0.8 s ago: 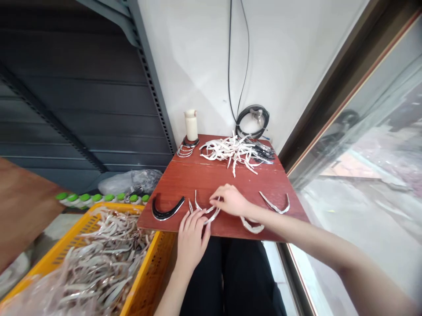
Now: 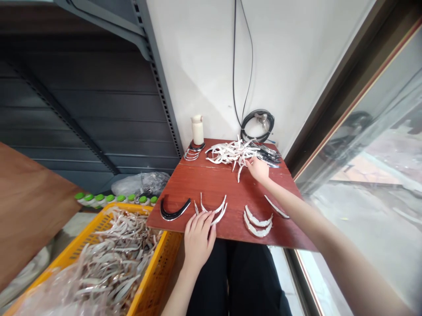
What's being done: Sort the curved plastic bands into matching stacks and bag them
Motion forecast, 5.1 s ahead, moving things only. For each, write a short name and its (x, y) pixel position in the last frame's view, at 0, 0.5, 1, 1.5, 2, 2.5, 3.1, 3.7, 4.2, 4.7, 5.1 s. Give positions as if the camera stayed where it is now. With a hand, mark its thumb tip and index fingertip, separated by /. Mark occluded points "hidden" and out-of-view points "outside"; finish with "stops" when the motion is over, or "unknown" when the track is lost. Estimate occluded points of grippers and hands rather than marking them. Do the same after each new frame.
white curved plastic band: (241, 168) (228, 173) (210, 208) (213, 212) (213, 212) hidden hidden hidden hidden hidden hidden
white curved plastic band: hidden hidden hidden hidden (249, 164) (216, 187) (211, 201) (213, 209) hidden hidden hidden
white curved plastic band: hidden hidden hidden hidden hidden hidden hidden (240, 163) (246, 170) (215, 193) hidden
left hand: (212, 225)/(215, 213) (213, 226)/(215, 214) (212, 226)/(214, 215) (212, 225)/(215, 213) (212, 226)/(215, 212) (213, 226)/(215, 213) (212, 226)/(212, 211) (212, 225)/(213, 211) (213, 225)/(214, 211) (213, 226)/(213, 211) (211, 227)/(205, 208)
right hand: (245, 162)/(248, 165) (230, 176)/(228, 181) (213, 208)/(213, 211) (245, 169)/(245, 172) (253, 160)/(251, 166) (230, 185)/(227, 187) (213, 202)/(211, 203) (242, 167)/(242, 169) (247, 173)/(250, 173) (214, 192)/(215, 193) (208, 213)/(208, 216)

